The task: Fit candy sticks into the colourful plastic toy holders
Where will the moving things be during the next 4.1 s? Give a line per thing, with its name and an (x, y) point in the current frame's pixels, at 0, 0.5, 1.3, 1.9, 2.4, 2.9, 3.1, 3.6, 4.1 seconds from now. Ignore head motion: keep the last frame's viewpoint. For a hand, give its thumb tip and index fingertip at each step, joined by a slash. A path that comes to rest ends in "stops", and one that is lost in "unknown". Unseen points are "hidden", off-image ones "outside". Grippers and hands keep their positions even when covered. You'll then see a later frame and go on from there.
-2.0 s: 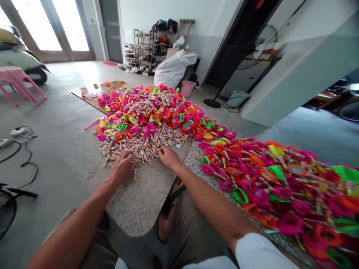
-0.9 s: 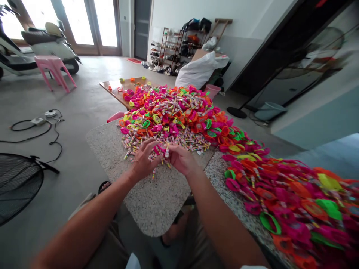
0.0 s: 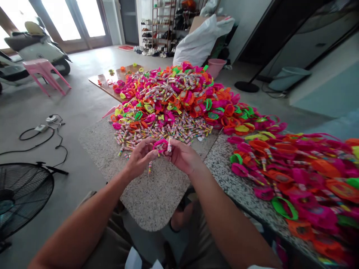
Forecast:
pink plastic toy holder: (161, 145) (158, 154) (150, 149) (150, 149) (151, 150) (151, 150) (152, 152) stops
wrapped candy stick: (169, 146) (165, 153) (159, 152) (170, 139) (162, 147) (158, 149) stops
left hand: (158, 153)/(157, 143) (158, 154)/(160, 145) (159, 154)/(150, 153) (156, 153)/(153, 153) (156, 152)/(155, 151) (156, 152)/(155, 150) (156, 153)/(154, 152) (158, 154)/(151, 156) (159, 155)/(156, 151)
right hand: (168, 140)/(167, 143) (163, 149)/(165, 150) (159, 154)/(157, 153) (164, 144)/(165, 143) (161, 146)/(161, 147) (158, 149)/(156, 149) (159, 148)/(155, 150) (160, 147)/(156, 150) (163, 145)/(159, 148)

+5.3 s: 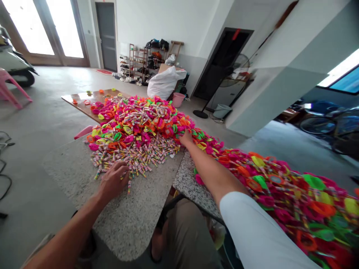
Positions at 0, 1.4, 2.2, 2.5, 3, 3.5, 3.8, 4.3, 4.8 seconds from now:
green plastic toy holder: hidden (141, 148) (121, 163) (124, 166) (125, 168) (136, 169) (136, 168) (136, 165) (133, 165)
wrapped candy stick: hidden hidden (131, 183) (134, 169) (137, 167) (143, 173) (142, 172) (141, 166) (138, 165)
left hand: (128, 172)/(130, 172) (135, 170)/(136, 165) (124, 169)/(122, 169) (129, 171)/(127, 170) (121, 165)/(122, 168) (133, 165)/(136, 169) (133, 163)/(136, 168) (138, 173)/(135, 167) (134, 170)/(132, 168)
right hand: (177, 135)/(180, 130) (142, 147)/(143, 152) (128, 184)/(131, 187) (132, 171)/(134, 171) (136, 168)/(137, 168) (140, 164)/(142, 164) (140, 164)/(141, 164) (140, 164)/(142, 164) (137, 165)/(139, 166)

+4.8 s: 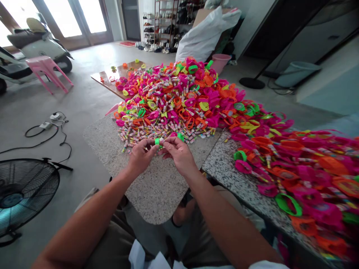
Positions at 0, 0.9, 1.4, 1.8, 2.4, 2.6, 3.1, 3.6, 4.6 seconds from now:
green plastic toy holder: (158, 142) (158, 142) (158, 146) (156, 150) (155, 154) (155, 151) (154, 153) (219, 128) (279, 143)
wrapped candy stick: (163, 142) (165, 143) (166, 147) (164, 148) (162, 151) (163, 150) (161, 147) (229, 131) hidden
green plastic toy holder: (181, 137) (181, 137) (181, 137) (181, 137) (181, 137) (181, 137) (181, 137) (181, 137) (170, 137)
left hand: (159, 147)/(157, 145) (159, 147)/(162, 145) (161, 151)/(163, 149) (162, 151)/(159, 152) (162, 154)/(156, 157) (161, 152)/(159, 148) (161, 152)/(162, 149) (164, 150)/(162, 135) (156, 149)/(158, 146)
right hand: (162, 141)/(164, 144) (164, 144)/(163, 143) (165, 148)/(163, 147) (162, 150)/(160, 149) (161, 150)/(161, 149) (161, 149)/(162, 149) (163, 146)/(162, 147) (224, 131)/(220, 129) (170, 142)/(169, 140)

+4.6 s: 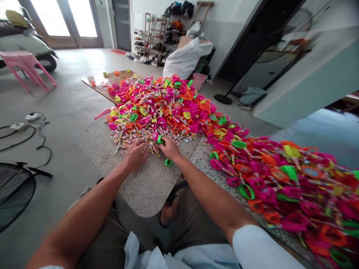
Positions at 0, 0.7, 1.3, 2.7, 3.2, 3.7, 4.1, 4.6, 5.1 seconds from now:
green plastic toy holder: (160, 140) (143, 147) (144, 148) (151, 142) (152, 145) (154, 141) (147, 139) (147, 143) (150, 151)
wrapped candy stick: hidden hidden (158, 150) (157, 144) (157, 143) (158, 143) (161, 141) (154, 143) (159, 145)
left hand: (149, 150)/(150, 147) (149, 150)/(148, 144) (146, 140)/(146, 144) (152, 144)/(154, 146) (149, 139)/(150, 148) (155, 148)/(155, 145) (146, 140)/(146, 141) (150, 146)/(147, 138) (149, 153)/(150, 151)
right hand: (160, 145)/(159, 143) (150, 148)/(148, 149) (158, 147)/(159, 149) (160, 139)/(159, 142) (159, 140)/(157, 141) (159, 141)/(157, 141) (162, 138)/(159, 138) (153, 145)/(153, 143) (154, 143)/(155, 144)

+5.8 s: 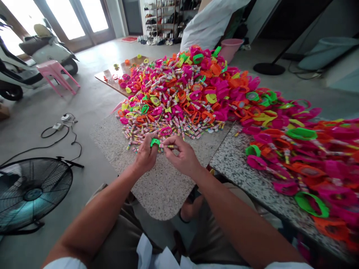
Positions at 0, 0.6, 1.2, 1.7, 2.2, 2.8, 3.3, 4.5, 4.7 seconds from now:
green plastic toy holder: (155, 143) (156, 144) (156, 145) (160, 146) (309, 126) (279, 135) stops
green plastic toy holder: (184, 162) (184, 162) (184, 162) (184, 162) (184, 162) (176, 160) (141, 150) (155, 148) (157, 147)
wrapped candy stick: hidden hidden hidden hidden hidden hidden (175, 134) (174, 143) (170, 146)
left hand: (154, 143)/(158, 140) (157, 145)/(161, 140) (164, 146)/(163, 142) (165, 148)/(163, 140) (161, 146)/(162, 143) (162, 148)/(164, 149) (157, 149)/(155, 144) (157, 149)/(156, 148) (160, 148)/(158, 147)
right hand: (164, 148)/(163, 146) (165, 147)/(165, 146) (166, 146)/(165, 144) (166, 145)/(162, 142) (318, 133)/(314, 128) (184, 154)/(181, 155) (173, 136)/(170, 135) (173, 147)/(172, 145) (169, 150)/(169, 148)

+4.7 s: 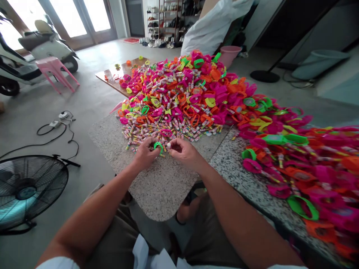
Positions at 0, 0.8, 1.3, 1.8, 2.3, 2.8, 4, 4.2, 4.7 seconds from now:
green plastic toy holder: (158, 147) (157, 141) (158, 143) (157, 144) (155, 145) (156, 146) (343, 136) (324, 141) (324, 141)
wrapped candy stick: (170, 146) (168, 143) (170, 143) (169, 146) (169, 148) (169, 148) (295, 155) (324, 156) (324, 156)
left hand: (160, 149)/(157, 147) (160, 140)/(156, 138) (162, 144)/(160, 138) (165, 148)/(162, 143) (165, 150)/(161, 143) (166, 151)/(161, 142) (155, 145)/(157, 142) (156, 145)/(158, 142) (168, 139)/(170, 137)
right hand: (168, 151)/(169, 148) (169, 146)/(166, 143) (171, 145)/(166, 141) (169, 148)/(163, 146) (167, 150)/(163, 146) (167, 150)/(164, 148) (303, 140)/(299, 137) (203, 144)/(202, 145) (179, 147)/(181, 149)

